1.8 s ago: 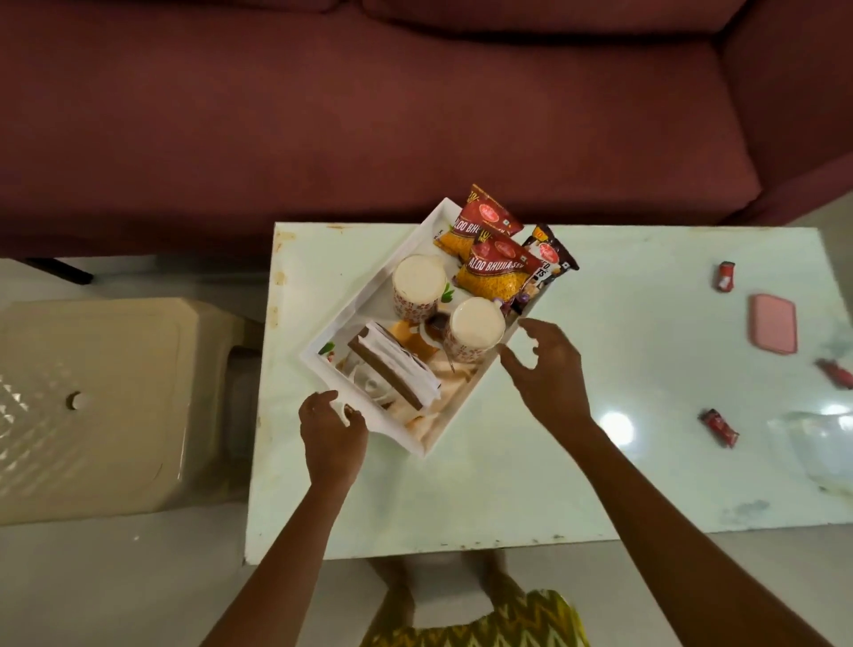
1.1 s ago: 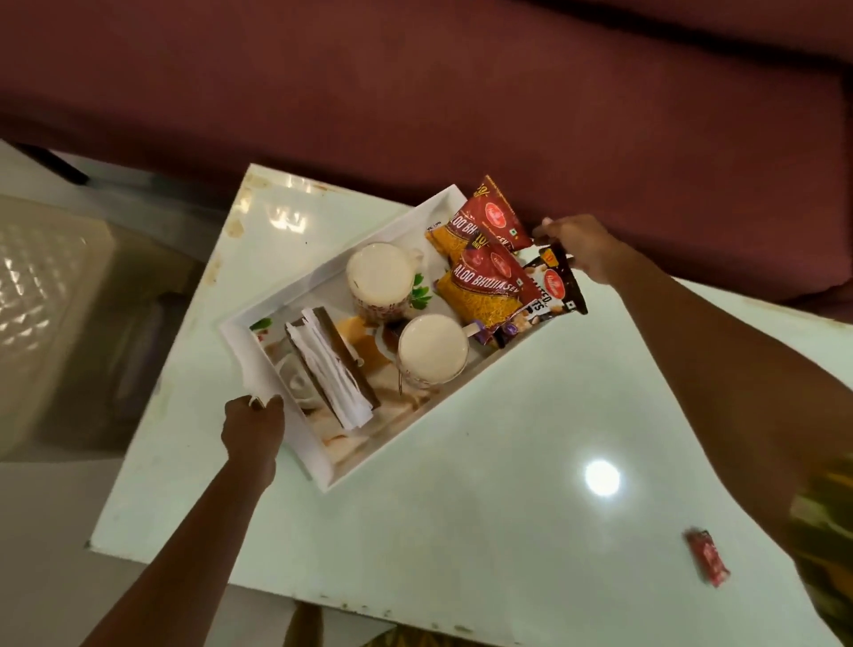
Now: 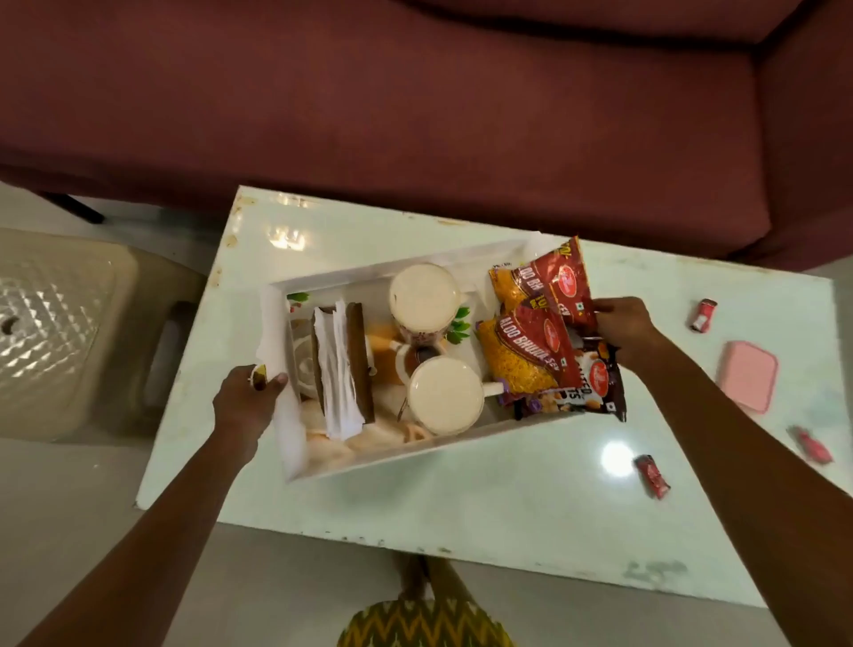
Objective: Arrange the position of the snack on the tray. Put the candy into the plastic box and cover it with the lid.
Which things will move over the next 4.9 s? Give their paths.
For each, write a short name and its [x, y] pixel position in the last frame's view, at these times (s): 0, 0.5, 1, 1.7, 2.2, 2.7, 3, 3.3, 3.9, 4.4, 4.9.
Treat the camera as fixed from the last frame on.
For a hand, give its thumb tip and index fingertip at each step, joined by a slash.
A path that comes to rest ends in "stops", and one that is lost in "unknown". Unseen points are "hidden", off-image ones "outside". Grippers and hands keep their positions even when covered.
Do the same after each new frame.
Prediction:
white serving tray with mugs and snacks: [420, 358] [510, 400] [527, 388] [519, 381] stops
red wrapped candy: [652, 475] [652, 475] [652, 475] [652, 475] [652, 475] [652, 475] [653, 481] [686, 478] [748, 304] [718, 310] [851, 447]
left hand: [283, 372]/[262, 372] [379, 370]/[359, 357] [410, 366]/[396, 356] [410, 360]/[394, 351] [497, 382]/[481, 356] [602, 446]/[594, 413] [653, 471]/[642, 442] [692, 477]/[685, 454] [706, 430]/[699, 414] [706, 417]/[699, 403] [754, 447]/[760, 435]
right hand: [560, 318]/[569, 315] [674, 411]/[677, 406] [665, 396]/[665, 393] [651, 389]/[656, 387] [728, 445]/[720, 433] [673, 496]/[683, 482] [657, 479]/[665, 474] [688, 488]/[711, 496] [721, 314]/[731, 312] [701, 327]/[706, 324] [820, 457]/[839, 454]

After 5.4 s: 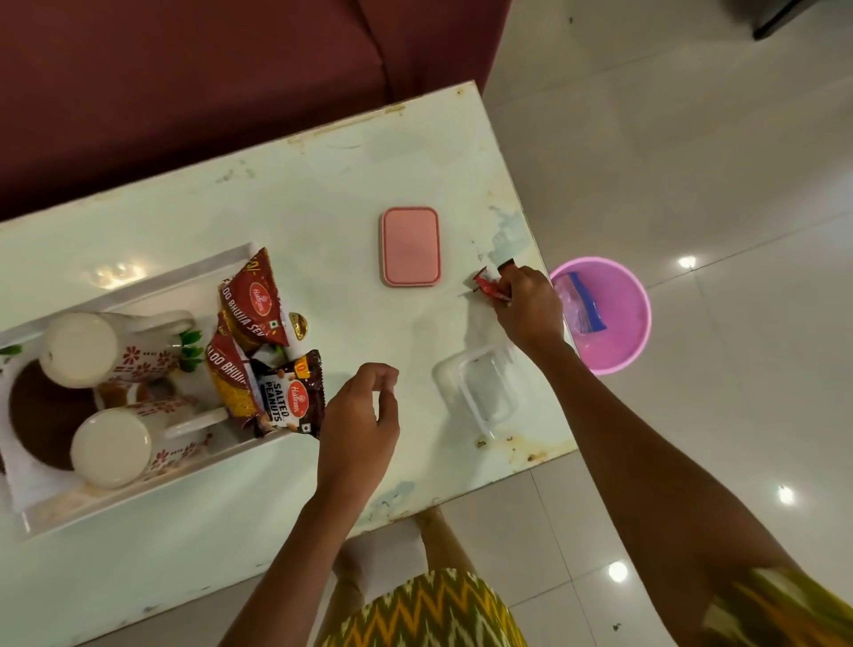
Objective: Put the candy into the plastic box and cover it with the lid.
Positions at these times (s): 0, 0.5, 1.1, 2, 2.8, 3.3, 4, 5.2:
red wrapped candy: [507, 268] [546, 332] hidden hidden hidden hidden hidden hidden
red wrapped candy: [489, 285] [523, 343] [491, 391] hidden hidden hidden hidden hidden
clear plastic box: [485, 391] [485, 391] [475, 386] [397, 381] [380, 361] [377, 380] [392, 384] [395, 434]
pink rectangular lid: [411, 245] [411, 245] [411, 245] [409, 245] [423, 246] [383, 364] [393, 377] [395, 431]
left hand: [386, 385]/[398, 373] [443, 400]/[440, 397] [473, 401]/[471, 407] [385, 398]/[387, 401] [360, 376]/[363, 381] [355, 385]/[358, 383] [333, 386]/[356, 395] [352, 383]/[337, 385]
right hand: [498, 292]/[504, 275] [518, 359]/[527, 361] [488, 411]/[504, 393] [405, 258]/[446, 253] [433, 281]/[434, 277] [378, 423]/[391, 394] [417, 373]/[415, 347] [407, 378]/[411, 377]

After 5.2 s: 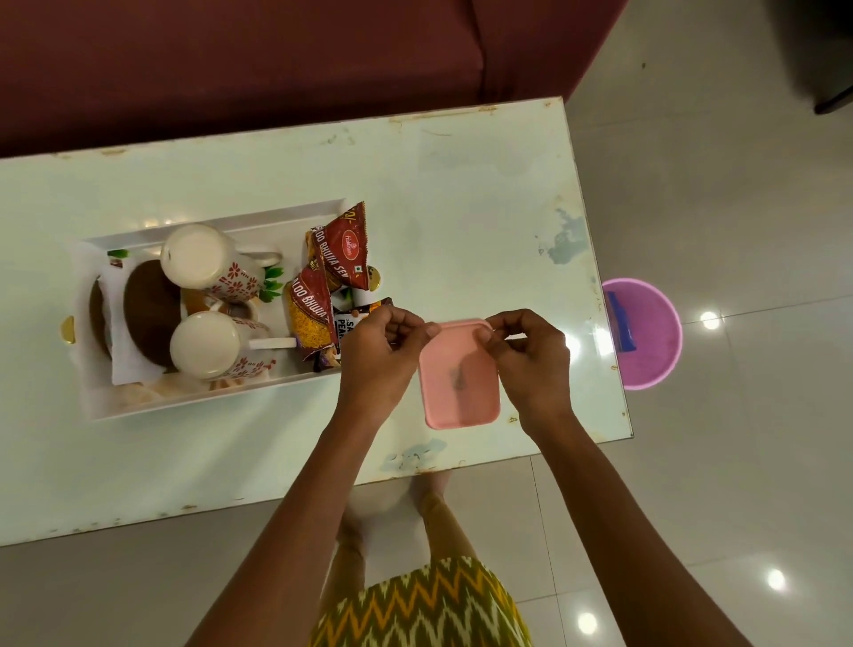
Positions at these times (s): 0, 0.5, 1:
clear plastic box: [458, 376] [442, 322] [443, 312]
pink rectangular lid: [458, 374] [442, 318] [443, 308]
left hand: [434, 320]/[420, 320] [424, 352]/[414, 357] [424, 338]/[414, 345]
right hand: [479, 328]/[487, 324] [472, 331]/[478, 324] [467, 339]/[473, 336]

